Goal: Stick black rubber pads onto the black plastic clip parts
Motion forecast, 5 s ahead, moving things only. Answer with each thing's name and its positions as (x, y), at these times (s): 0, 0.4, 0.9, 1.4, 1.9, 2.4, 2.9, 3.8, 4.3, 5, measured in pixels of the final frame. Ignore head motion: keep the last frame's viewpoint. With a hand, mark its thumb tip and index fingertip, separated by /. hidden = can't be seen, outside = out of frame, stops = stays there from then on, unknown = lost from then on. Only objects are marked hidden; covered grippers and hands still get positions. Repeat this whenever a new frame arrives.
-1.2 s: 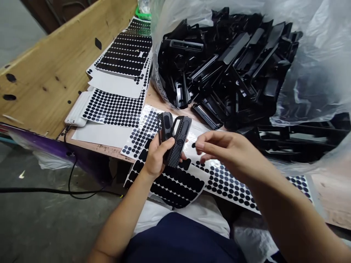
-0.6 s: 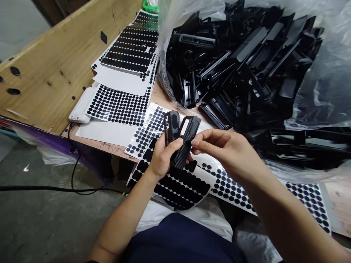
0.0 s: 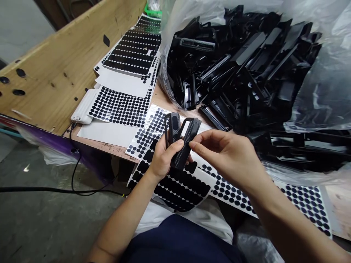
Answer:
bunch of black plastic clips: (180, 139) (179, 138) (184, 141) (183, 142) (182, 142) (180, 141) (177, 138) (162, 134) (161, 136) (158, 132)
oblong black rubber pad: hidden hidden (214, 138) (198, 134) (197, 135) (196, 134) hidden hidden hidden hidden
left hand: (184, 138)/(182, 138) (189, 142)/(184, 136) (183, 141)/(181, 139) (184, 142)/(181, 140) (183, 142)/(181, 141) (185, 142)/(182, 139) (186, 141)/(180, 132) (167, 132)/(169, 133) (163, 131)/(169, 132) (158, 130)/(167, 128)
right hand: (186, 144)/(192, 148) (200, 143)/(203, 141) (216, 137)/(219, 140) (203, 129)/(205, 133) (199, 129)/(203, 132) (199, 130)/(201, 129) (208, 120)/(211, 119) (198, 128)/(202, 121) (279, 175)/(270, 167) (341, 183)/(350, 177)

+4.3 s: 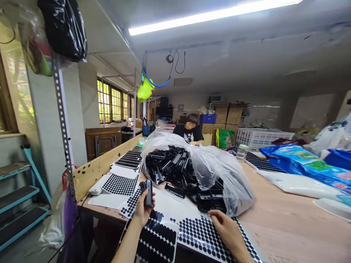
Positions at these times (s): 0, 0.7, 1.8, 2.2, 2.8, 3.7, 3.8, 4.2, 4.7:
right hand: (209, 215)/(207, 213) (239, 218)/(239, 212) (241, 219)/(241, 214) (241, 218)/(241, 214) (241, 218)/(241, 214) (240, 218)/(240, 213) stops

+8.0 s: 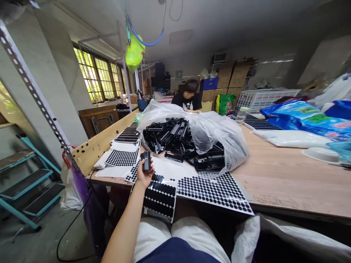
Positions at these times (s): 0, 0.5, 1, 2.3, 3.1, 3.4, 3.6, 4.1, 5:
bunch of black plastic clips: (146, 161) (146, 161) (149, 162) (151, 161) (149, 162) (151, 162) stops
black plastic clip: (174, 156) (174, 156) (174, 156) (170, 152) (151, 150) (151, 154) (150, 154) (152, 156) (152, 157)
left hand: (145, 159)/(150, 158) (145, 159)/(150, 159) (153, 159)/(153, 161) stops

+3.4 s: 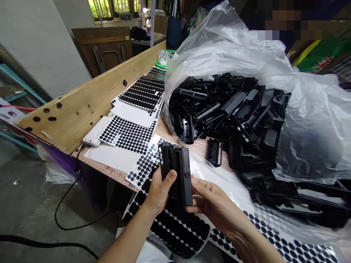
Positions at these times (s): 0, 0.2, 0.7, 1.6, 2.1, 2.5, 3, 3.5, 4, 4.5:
black plastic clip: (185, 178) (182, 177) (182, 175) (183, 179) (181, 180) (181, 179) (183, 182) (178, 175) (178, 181) (177, 181)
oblong black rubber pad: hidden hidden hidden hidden hidden hidden hidden (185, 198) (189, 169) (186, 168)
left hand: (175, 168)/(180, 165) (175, 169)/(180, 165) (176, 163)/(177, 158) (178, 167)/(173, 156) (177, 167)/(172, 155) (177, 167)/(172, 155) (178, 167)/(174, 156) (171, 162)/(175, 160) (173, 166)/(178, 163) (173, 165)/(178, 162)
right hand: (187, 179)/(184, 189) (187, 179)/(192, 195) (215, 199)/(212, 201) (185, 179)/(190, 184) (182, 181)/(187, 185) (178, 181)/(188, 186) (184, 174)/(197, 174) (192, 198)/(190, 201) (194, 164)/(194, 165) (188, 163)/(191, 167)

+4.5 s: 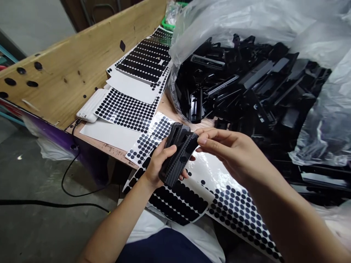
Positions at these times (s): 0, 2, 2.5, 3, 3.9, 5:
bunch of black plastic clips: (178, 153) (187, 152) (240, 231) outside hidden hidden
left hand: (176, 143)/(181, 141) (179, 143)/(171, 129) (189, 150)/(188, 141) (196, 151)/(193, 143) (202, 149)/(195, 138) (208, 163)/(202, 156)
right hand: (195, 140)/(197, 145) (190, 133)/(184, 134) unknown

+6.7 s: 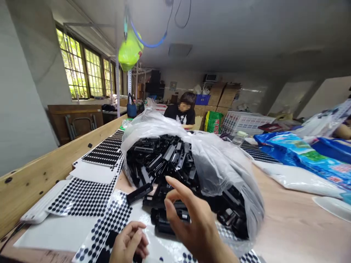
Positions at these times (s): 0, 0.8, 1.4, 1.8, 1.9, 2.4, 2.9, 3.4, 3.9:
black plastic clip: (166, 229) (150, 206) (150, 237) (141, 228) (141, 222) (144, 227) (145, 228) (145, 229) (139, 227)
left hand: (144, 222)/(146, 225) (131, 217)/(142, 219) (150, 233)/(155, 235) (141, 220)/(150, 228) (141, 218)/(148, 227) (138, 221)/(146, 215) (139, 222)/(148, 213) (140, 222)/(148, 212) (138, 220)/(143, 216)
right hand: (169, 198)/(167, 179) (151, 200)/(152, 197) (150, 220)/(152, 218) (182, 223)/(182, 228) (198, 243)/(199, 249) (182, 241)/(191, 248) (137, 225)/(145, 232) (135, 224)/(145, 232) (160, 210)/(165, 210)

